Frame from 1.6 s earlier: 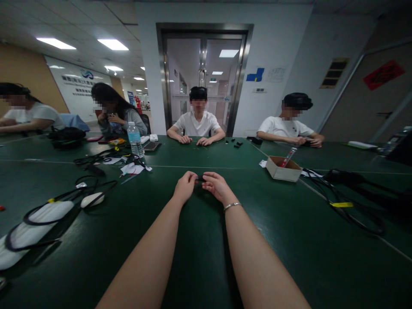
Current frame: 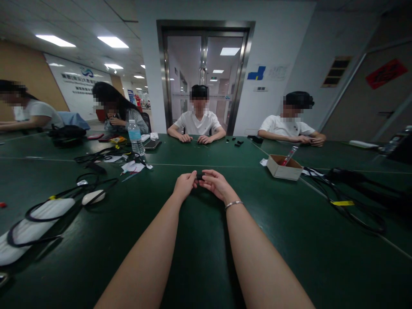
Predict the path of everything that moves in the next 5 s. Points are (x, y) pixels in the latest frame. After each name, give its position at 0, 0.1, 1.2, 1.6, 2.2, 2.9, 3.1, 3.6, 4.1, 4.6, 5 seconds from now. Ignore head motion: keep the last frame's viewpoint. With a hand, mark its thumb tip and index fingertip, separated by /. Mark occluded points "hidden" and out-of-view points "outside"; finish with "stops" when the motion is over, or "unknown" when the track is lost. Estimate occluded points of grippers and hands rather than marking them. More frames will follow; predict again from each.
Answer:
left hand: (196, 171)/(196, 183) (196, 171)/(196, 183) (200, 176)/(198, 178) (199, 176)/(198, 175) (197, 172)/(197, 172) (196, 174)/(198, 173) (196, 173)/(197, 171) (199, 175)/(199, 172) stops

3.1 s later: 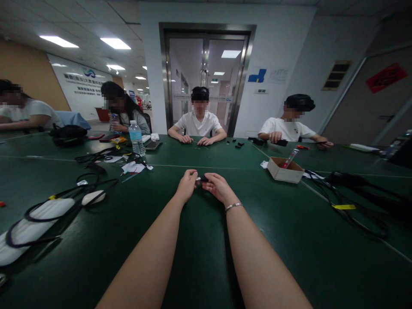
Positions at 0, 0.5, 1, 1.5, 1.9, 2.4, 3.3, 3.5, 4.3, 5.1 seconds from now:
left hand: (197, 174)/(197, 172) (199, 176)/(199, 173) (200, 177)/(201, 176) (198, 175)/(202, 176) (197, 178)/(200, 175) (200, 177)/(200, 174) (198, 173)/(196, 182) (198, 173)/(197, 183) (199, 174)/(197, 182) (199, 175)/(199, 178)

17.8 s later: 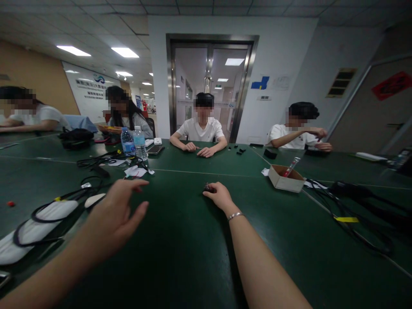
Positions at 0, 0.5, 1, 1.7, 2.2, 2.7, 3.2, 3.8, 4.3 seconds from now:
small black electronic part: (209, 188) (207, 189) (205, 187) stops
left hand: (144, 205)/(144, 183) (202, 181)/(201, 184) (203, 184)/(203, 186) (202, 184)/(202, 184) (202, 182)/(202, 185) (199, 178)/(199, 185) stops
right hand: (204, 193)/(206, 189) (200, 192)/(199, 188) (202, 191)/(202, 188) (208, 186)/(207, 181) stops

